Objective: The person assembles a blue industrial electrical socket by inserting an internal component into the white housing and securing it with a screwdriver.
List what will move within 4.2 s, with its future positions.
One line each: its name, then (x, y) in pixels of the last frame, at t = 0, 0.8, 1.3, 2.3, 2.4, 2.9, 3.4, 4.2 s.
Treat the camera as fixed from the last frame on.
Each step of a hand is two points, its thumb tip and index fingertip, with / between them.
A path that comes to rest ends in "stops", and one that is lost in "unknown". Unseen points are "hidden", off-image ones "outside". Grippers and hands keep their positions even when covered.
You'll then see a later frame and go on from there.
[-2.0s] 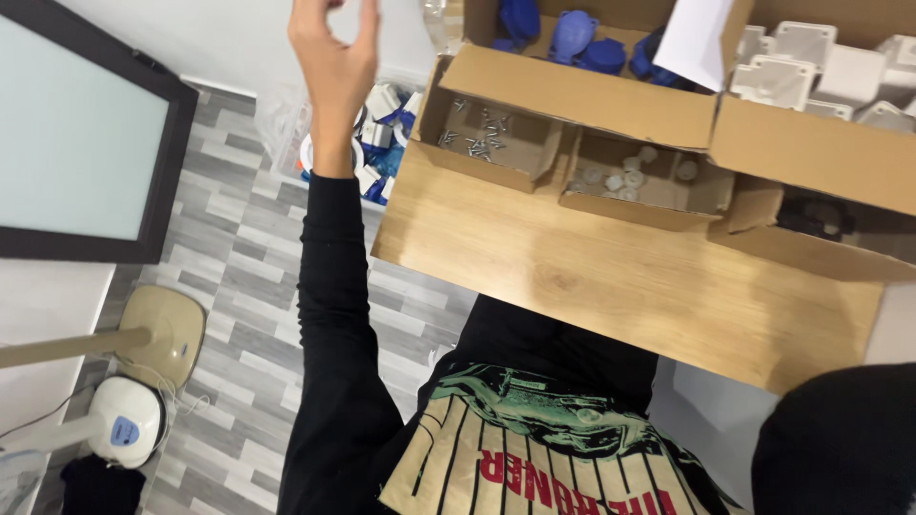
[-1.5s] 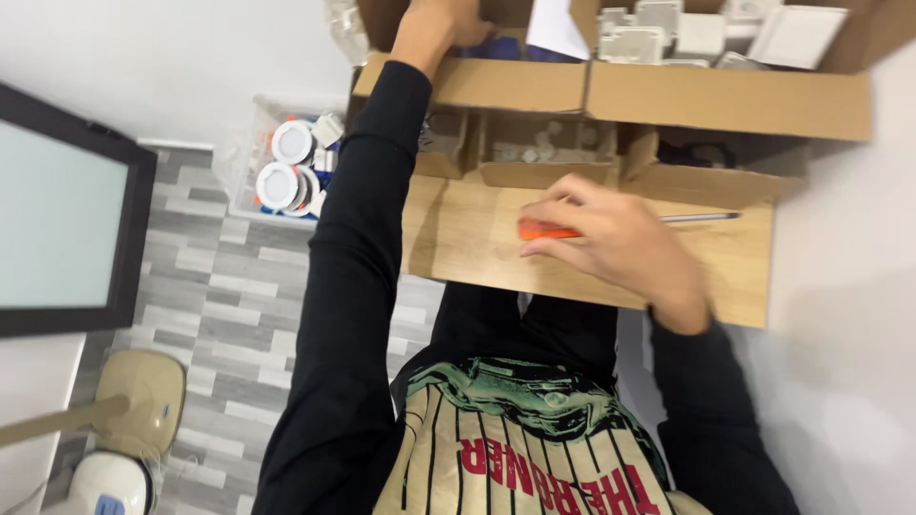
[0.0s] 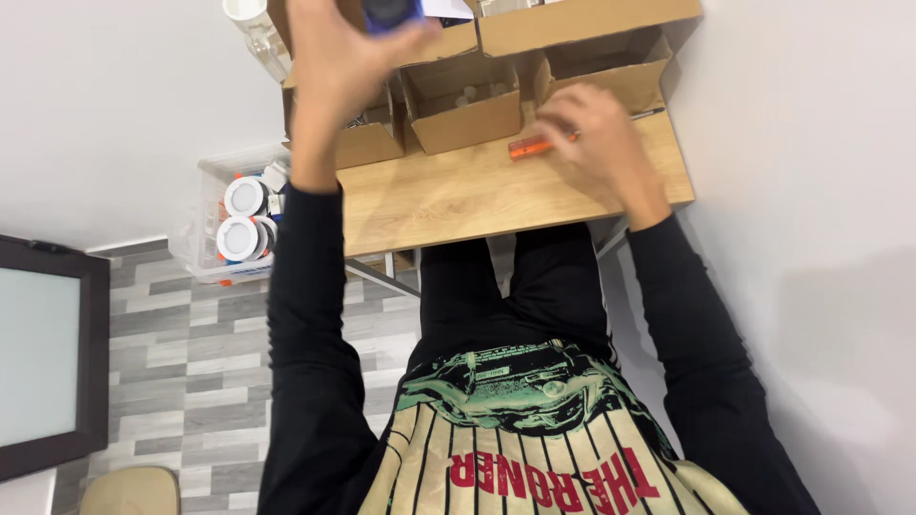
blue socket insert with black core: hidden (497, 186) (493, 183) (493, 184) (491, 184) (488, 168) stops
black rubber gasket: hidden hidden hidden (579, 82) (588, 86) (502, 186) (492, 174) (491, 166)
right hand: (538, 128)/(540, 112) (566, 59)/(596, 65) (576, 91)/(586, 81) (594, 72)/(586, 69) (604, 75)/(594, 71) (519, 176)/(512, 174) (506, 185)/(505, 180) (509, 178)/(507, 176)

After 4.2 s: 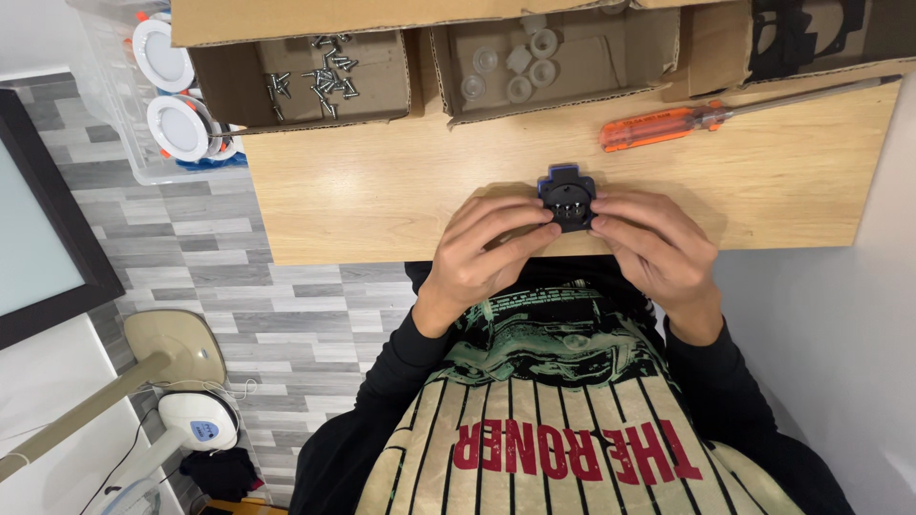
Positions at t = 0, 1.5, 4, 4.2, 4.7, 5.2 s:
blue socket insert with black core: (567, 200) (568, 203) (517, 215) (510, 213) (511, 208) (524, 240)
black rubber gasket: (568, 200) (568, 199) (519, 218) (512, 215) (511, 211) (525, 243)
white socket housing: hidden hidden outside (635, 243) (594, 248) (577, 262)
left hand: (552, 226)/(560, 234) (540, 231)/(549, 236) (524, 245)/(516, 183) (527, 240)/(505, 172) (485, 228)/(492, 162) (501, 248)/(508, 199)
right hand: (591, 216)/(590, 218) (596, 210)/(587, 217) outside (670, 191)/(646, 167) (604, 217)/(594, 198) (599, 230)/(592, 204)

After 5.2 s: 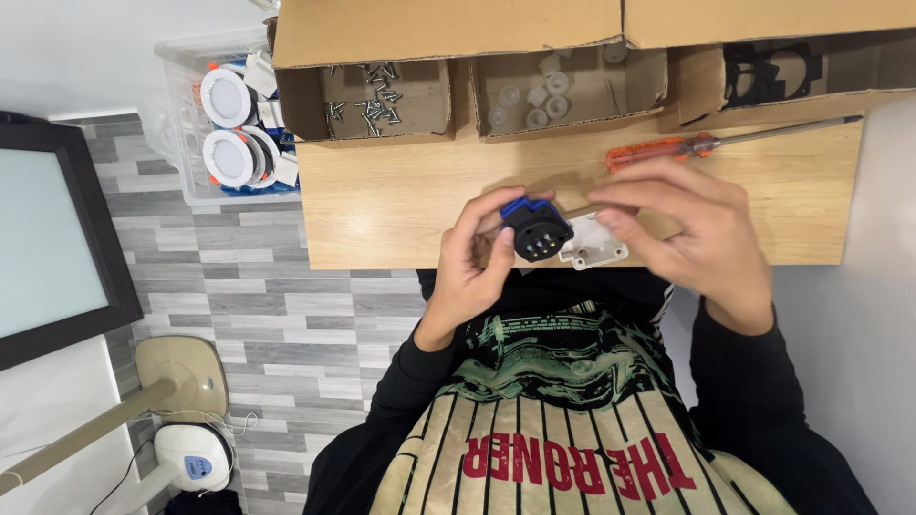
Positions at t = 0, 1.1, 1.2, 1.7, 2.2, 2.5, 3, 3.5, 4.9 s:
blue socket insert with black core: (535, 229) (618, 258) (629, 254) (593, 240) (588, 240) (589, 236) (590, 236) (588, 235) (582, 235)
white socket housing: (591, 240) (591, 240) (591, 240) (565, 236) (560, 240) (569, 223) (575, 220) (571, 223) (574, 230)
left hand: (515, 233)/(523, 193) (591, 258)/(592, 221) (576, 247)/(580, 212) (590, 272)/(578, 201) (583, 262)/(585, 210) (582, 261)/(589, 225) (583, 258)/(602, 223) (583, 256)/(588, 222) (562, 270)/(579, 217)
right hand: (601, 224)/(594, 202) (644, 280)/(635, 231) (644, 294)/(644, 234) (587, 274)/(590, 231) (587, 278)/(587, 235) (592, 260)/(594, 225) (596, 244)/(594, 233) (608, 236)/(608, 191) (509, 83)/(575, 120)

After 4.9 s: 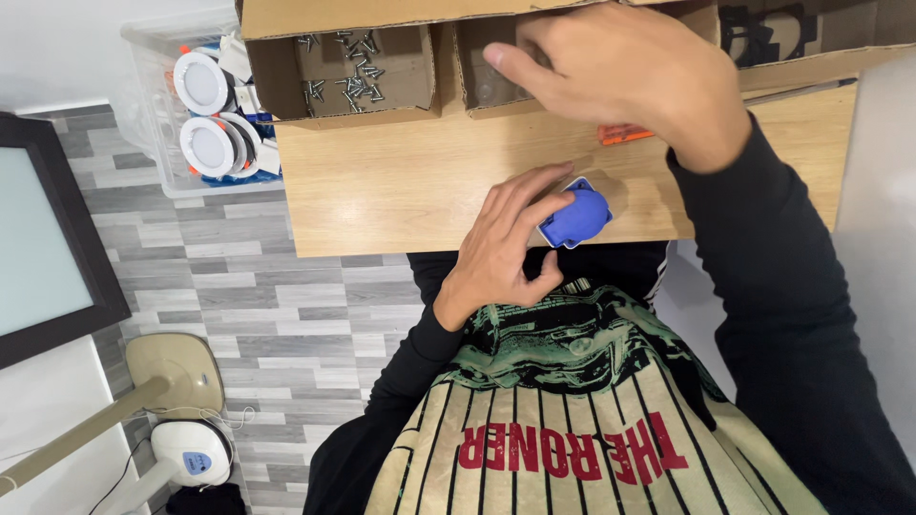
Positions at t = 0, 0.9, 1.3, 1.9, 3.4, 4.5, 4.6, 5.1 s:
orange-handled screwdriver: (637, 132) (637, 132) (637, 132) (637, 132) (637, 132) (701, 108) (705, 108) (782, 150)
blue socket insert with black core: (575, 215) (546, 194) (553, 194) (549, 194) (551, 232) (534, 207) (547, 210) (552, 213)
white socket housing: (567, 209) (515, 200) (534, 203) (544, 190) (555, 197) (534, 203) (543, 206) (539, 214)
small white plastic cap: hidden (681, 167) (633, 196) (588, 209) (593, 212) (574, 207) (586, 212) hidden
left hand: (555, 252)/(571, 196) (542, 244)/(505, 180) (561, 224)/(565, 178) (577, 224)/(554, 171) (570, 251)/(549, 228) (565, 248)/(524, 187) (574, 251)/(539, 189) (582, 250)/(555, 193)
right hand: (495, 54)/(565, 93) (681, 181)/(689, 156) (631, 207)/(635, 189) (580, 210)/(586, 199) (608, 217)/(599, 227) (625, 154)/(641, 115) (624, 145)/(637, 117) (778, 198)/(770, 156)

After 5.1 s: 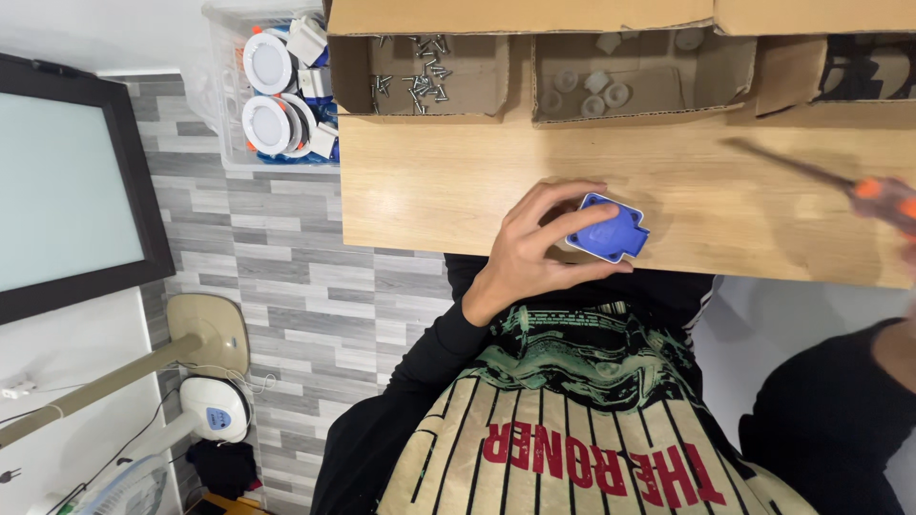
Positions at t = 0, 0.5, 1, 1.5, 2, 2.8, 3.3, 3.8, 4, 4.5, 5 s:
orange-handled screwdriver: (856, 189) (635, 137) (483, 70) (547, 98) (698, 215) (720, 238) (832, 266) (859, 213) (796, 205) (718, 215) (717, 220)
white socket housing: (594, 229) (594, 229) (595, 228) (584, 239) (587, 228) (587, 228) (595, 225) (585, 243) stops
small metal screw: hidden hidden hidden (414, 54) (487, 187) (527, 222) (584, 262) (638, 215) (630, 217) (636, 220) (637, 222)
left hand: (632, 270)/(614, 210) (632, 270)/(616, 212) (629, 269)/(616, 207) (613, 265)/(602, 199) (484, 203)/(473, 158) (527, 232)/(525, 223) (592, 288)/(576, 238) (628, 267)/(615, 202) stops
right hand: (842, 239)/(840, 193) (756, 189)/(704, 152) (526, 89)/(527, 74) (611, 137)/(628, 128) (813, 243)/(853, 219) (832, 258)/(875, 226) outside/(905, 247) outside/(902, 237) outside/(880, 214) (735, 236)/(742, 170) (712, 270)/(824, 149)

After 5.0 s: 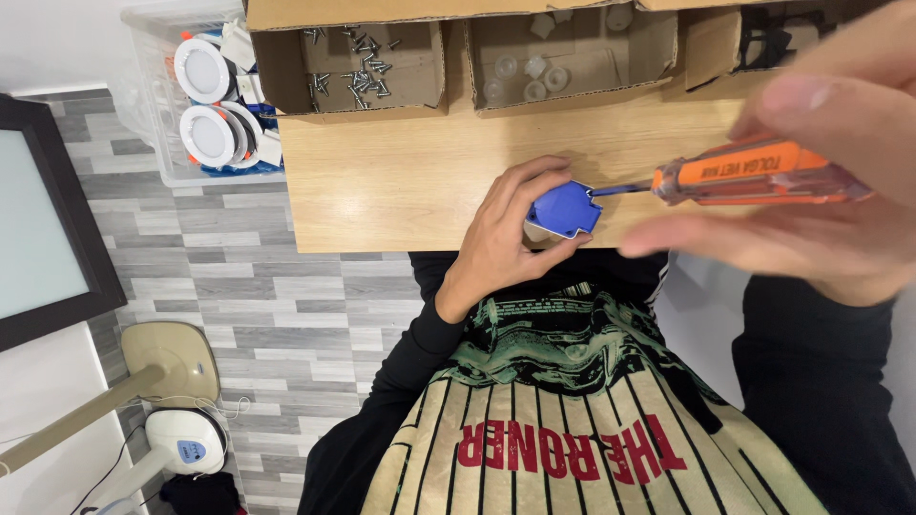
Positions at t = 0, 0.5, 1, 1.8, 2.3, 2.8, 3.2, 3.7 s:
orange-handled screwdriver: (667, 182) (659, 194) (661, 191) (661, 196) (678, 254) (654, 218) (651, 214) (652, 209)
right hand: (668, 235)/(762, 96) (690, 182)/(668, 191) (679, 240)/(738, 126) (599, 244)/(760, 184) (696, 292)/(617, 241) (598, 264)/(724, 228) (677, 249)/(662, 240) (653, 205)/(699, 249)

